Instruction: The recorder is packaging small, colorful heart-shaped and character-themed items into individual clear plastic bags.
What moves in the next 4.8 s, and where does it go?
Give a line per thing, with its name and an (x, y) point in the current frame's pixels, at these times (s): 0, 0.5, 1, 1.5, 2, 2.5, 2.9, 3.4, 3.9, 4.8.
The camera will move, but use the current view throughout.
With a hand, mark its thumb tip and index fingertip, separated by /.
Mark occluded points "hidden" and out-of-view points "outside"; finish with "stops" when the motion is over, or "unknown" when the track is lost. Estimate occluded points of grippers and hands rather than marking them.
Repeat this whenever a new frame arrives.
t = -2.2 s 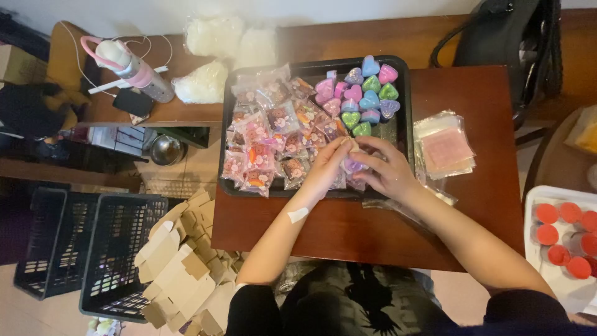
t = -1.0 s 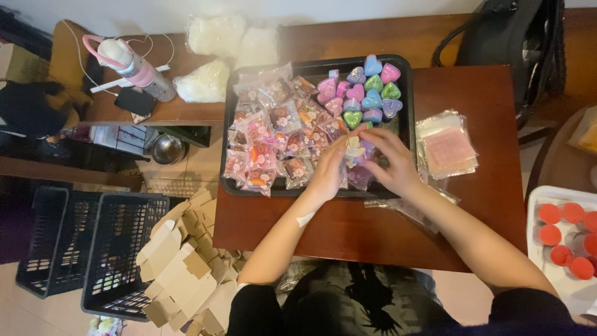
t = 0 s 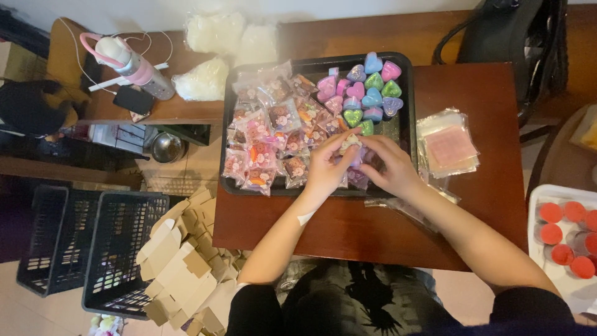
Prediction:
crumpled beige wiping cloth: (350, 143) (352, 140) (352, 140) hidden hidden hidden hidden hidden (330, 151) (336, 165)
pink and blue heart: (358, 156) (357, 154) (387, 138) (387, 140) (387, 140) (387, 140) (388, 142) (389, 143) (390, 144) (368, 155)
pink patterned plastic bag: (449, 147) (449, 147) (449, 147) (450, 135) (451, 124) (465, 102) (466, 95) (359, 139) (365, 148) (357, 186)
left hand: (356, 149)/(358, 129) (350, 147)/(356, 126) (352, 147)/(356, 127) (386, 177)/(400, 160) (417, 172)/(422, 156) (420, 169)/(416, 163) (412, 156)/(423, 129) (344, 139)/(345, 141) (351, 148)/(352, 146) (359, 178)/(356, 174)
right hand: (358, 168)/(359, 138) (358, 168)/(360, 137) (389, 149)/(388, 126) (430, 159)/(432, 141) (456, 110)/(457, 108) (485, 91)/(477, 90) (476, 87)/(462, 88) (376, 152)/(373, 132) (387, 157)/(387, 132) (381, 172)/(374, 152)

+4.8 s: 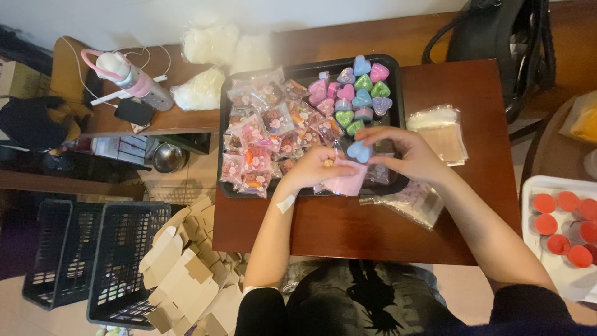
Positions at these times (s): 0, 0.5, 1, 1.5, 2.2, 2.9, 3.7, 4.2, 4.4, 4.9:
crumpled beige wiping cloth: (328, 162) (331, 165) (330, 163) (330, 164) (335, 164) (334, 161) (331, 151) (327, 154) (327, 152) (327, 149)
pink and blue heart: (359, 151) (359, 164) (361, 159) (359, 163) (358, 163) (357, 169) (364, 144) (359, 150) (354, 150) (353, 150)
pink patterned plastic bag: (346, 178) (345, 188) (350, 183) (348, 185) (353, 185) (352, 179) (363, 145) (359, 148) (354, 149) (353, 149)
left hand: (351, 174)/(349, 170) (350, 178)/(353, 171) (352, 177)/(355, 157) (354, 181)/(357, 136) (355, 181)/(358, 150) (355, 172)/(357, 136) (353, 152)/(349, 135) (348, 145)/(349, 136) (343, 142)/(345, 136) (343, 142)/(341, 137)
right hand: (371, 165)/(364, 147) (372, 176)/(362, 155) (373, 169)/(362, 149) (373, 171)/(363, 153) (371, 170)/(353, 152) (368, 164)/(355, 153) (381, 137)/(380, 131) (376, 142)/(374, 137) (370, 148)/(367, 132) (370, 145)/(368, 140)

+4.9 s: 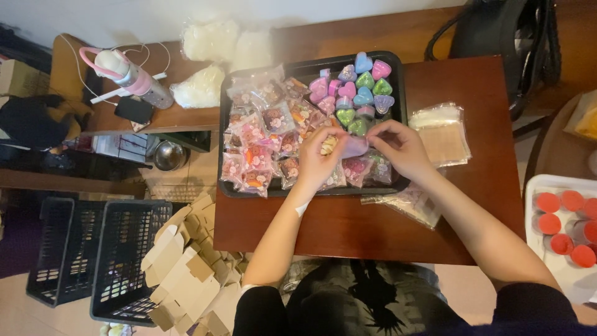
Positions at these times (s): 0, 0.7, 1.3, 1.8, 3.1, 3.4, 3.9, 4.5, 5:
crumpled beige wiping cloth: (328, 146) (328, 148) (325, 149) (326, 146) (313, 133) (319, 128) (323, 131) (356, 122) (353, 118)
pink and blue heart: (354, 147) (357, 153) (360, 158) (358, 149) (378, 149) hidden hidden hidden hidden
pink patterned plastic bag: (354, 146) (357, 153) (360, 156) (358, 148) (378, 149) hidden hidden hidden hidden
green glitter heart: (358, 127) (358, 127) (358, 127) (358, 127) (358, 127) (358, 127) (352, 136) (361, 136) (357, 139)
left hand: (345, 139)/(342, 133) (344, 142)/(341, 140) (342, 144)/(348, 140) (347, 144)/(345, 126) (306, 124)/(312, 115) (320, 131)/(323, 112) (332, 132)/(327, 119) (350, 139)/(347, 115) (345, 136)/(356, 126)
right hand: (372, 142)/(370, 136) (370, 142)/(367, 133) (378, 139)/(374, 144) (373, 147)/(370, 132) (379, 135)/(376, 132) (361, 134)/(379, 116) (353, 152)/(358, 125) (362, 145)/(372, 122) (357, 152)/(362, 128)

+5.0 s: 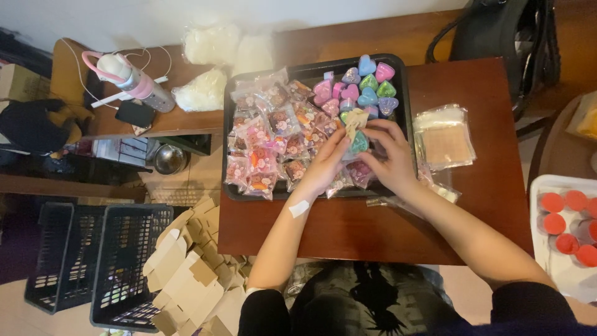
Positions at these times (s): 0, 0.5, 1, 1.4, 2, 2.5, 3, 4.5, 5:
crumpled beige wiping cloth: (354, 121) (354, 125) (348, 127) (349, 129) (352, 130) (354, 137) (345, 132) (345, 156) (338, 146)
green glitter heart: (359, 143) (358, 147) (363, 139) (361, 140) (358, 143) (359, 149) (360, 143) (387, 128) (355, 141)
left hand: (347, 140)/(357, 130) (354, 146)/(353, 127) (350, 146)/(358, 144) (352, 147)/(354, 131) (342, 144)/(353, 132) (351, 149)/(351, 132) (341, 143)/(340, 128) (360, 152)/(361, 142) (348, 141)/(348, 133)
right hand: (358, 155)/(363, 131) (356, 157)/(357, 134) (360, 151)/(366, 130) (358, 154)/(365, 128) (358, 155)/(364, 131) (353, 160)/(360, 133) (354, 158)/(369, 127) (383, 141)/(389, 118) (357, 155)/(353, 127)

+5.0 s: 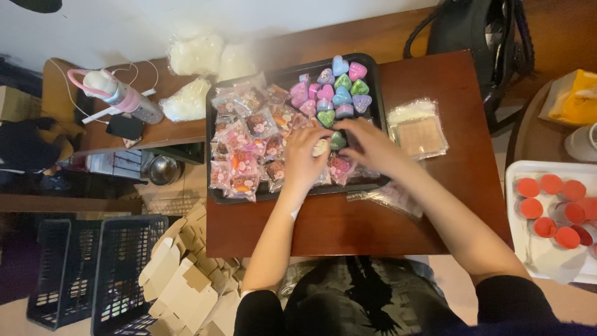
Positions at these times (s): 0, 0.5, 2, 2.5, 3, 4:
clear printed plastic bag: hidden hidden hidden (411, 130) (449, 95) (346, 147)
left hand: (329, 142)/(329, 134) (387, 176)/(402, 158) (395, 186)/(403, 162) (399, 182)/(412, 143) (400, 183)/(404, 158) (336, 145)/(324, 121)
right hand: (339, 155)/(334, 128) (409, 158)/(407, 140) (412, 141)/(412, 135) (411, 134)/(411, 122) (464, 83)/(464, 83) (353, 150)/(355, 145)

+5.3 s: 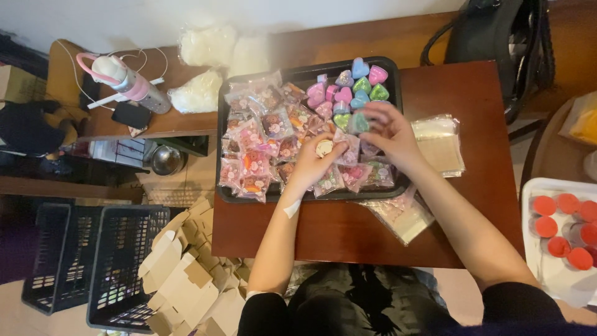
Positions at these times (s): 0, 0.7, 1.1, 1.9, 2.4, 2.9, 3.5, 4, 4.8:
green glitter heart: (359, 123) (356, 132) (351, 133) (349, 137) (350, 140) (350, 141) (350, 147) (354, 150) (353, 153)
left hand: (345, 146)/(344, 146) (346, 148)/(343, 151) (340, 142)/(343, 140) (335, 137)/(336, 128) (338, 139)/(340, 125) (338, 141)/(338, 134) (333, 139)/(326, 130) (341, 145)/(337, 138) (342, 150)/(339, 141)
right hand: (362, 136)/(365, 108) (363, 142)/(355, 121) (362, 139)/(357, 123) (362, 135)/(360, 127) (361, 135)/(358, 130) (360, 134)/(358, 130) (363, 131)/(370, 112) (362, 137)/(362, 133) (361, 148)/(361, 135)

